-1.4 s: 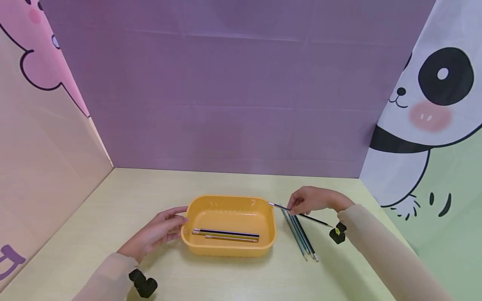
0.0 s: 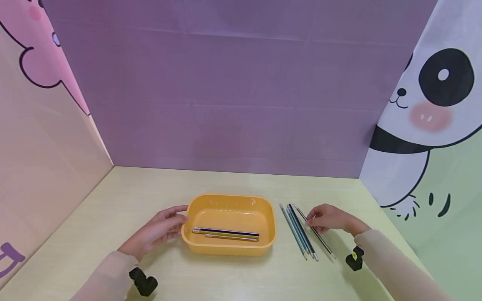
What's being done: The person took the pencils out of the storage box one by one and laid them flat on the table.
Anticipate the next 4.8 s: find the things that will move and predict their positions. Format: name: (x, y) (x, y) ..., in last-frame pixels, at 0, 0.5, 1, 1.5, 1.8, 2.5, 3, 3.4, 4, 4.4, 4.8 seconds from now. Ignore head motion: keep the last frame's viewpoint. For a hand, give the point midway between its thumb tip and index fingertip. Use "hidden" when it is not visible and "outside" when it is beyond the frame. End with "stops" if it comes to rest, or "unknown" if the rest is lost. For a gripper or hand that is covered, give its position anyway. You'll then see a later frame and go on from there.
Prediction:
right hand: (298, 222) (297, 222) (296, 221) (292, 213) (289, 208) (275, 200) (262, 199) (255, 200) (239, 205) (230, 208) (222, 213)

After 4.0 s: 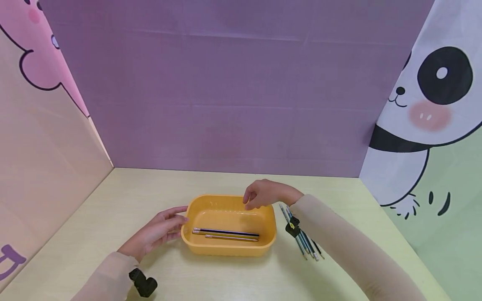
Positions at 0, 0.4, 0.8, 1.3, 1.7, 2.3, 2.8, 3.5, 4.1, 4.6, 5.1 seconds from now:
dark blue pencil: (227, 232) (227, 232) (227, 232) (227, 232) (227, 232) (227, 232) (226, 232) (226, 232) (227, 231) (230, 228) (236, 221)
right hand: (239, 206) (229, 209) (222, 213) (219, 219) (215, 223) (214, 230) (215, 231) (216, 231) (216, 231) (218, 228) (224, 220)

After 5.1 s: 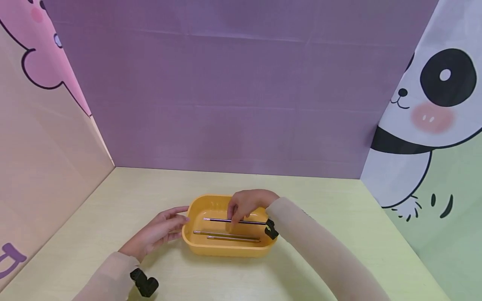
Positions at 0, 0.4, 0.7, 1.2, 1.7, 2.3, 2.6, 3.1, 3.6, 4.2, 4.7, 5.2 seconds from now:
dark blue pencil: (236, 222) (239, 216) (241, 214) (253, 210) (267, 208) (287, 209) (299, 212) (309, 218) (316, 222) (317, 227) (316, 232) (315, 232)
right hand: (225, 221) (226, 215) (229, 213) (241, 210) (253, 206) (273, 207) (282, 209) (293, 213) (299, 216) (301, 220) (302, 221) (300, 216)

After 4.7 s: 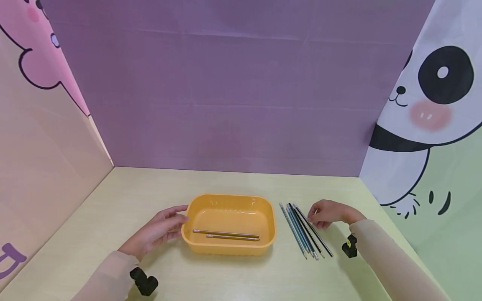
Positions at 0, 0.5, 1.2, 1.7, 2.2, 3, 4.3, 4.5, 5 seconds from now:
right hand: (301, 219) (299, 215) (292, 207) (283, 204) (272, 201) (249, 202) (221, 217) (219, 220) (216, 228)

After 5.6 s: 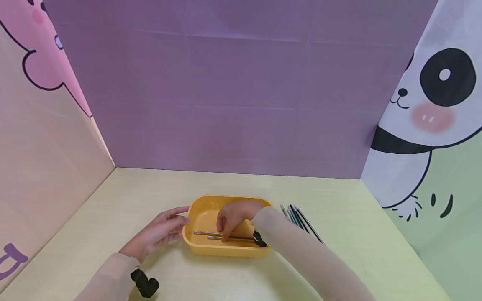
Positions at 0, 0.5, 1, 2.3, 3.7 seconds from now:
yellow striped pencil: (227, 235) (226, 235) (227, 234) (235, 221) hidden
right hand: (217, 234) (218, 234) (218, 233) (224, 219) unknown

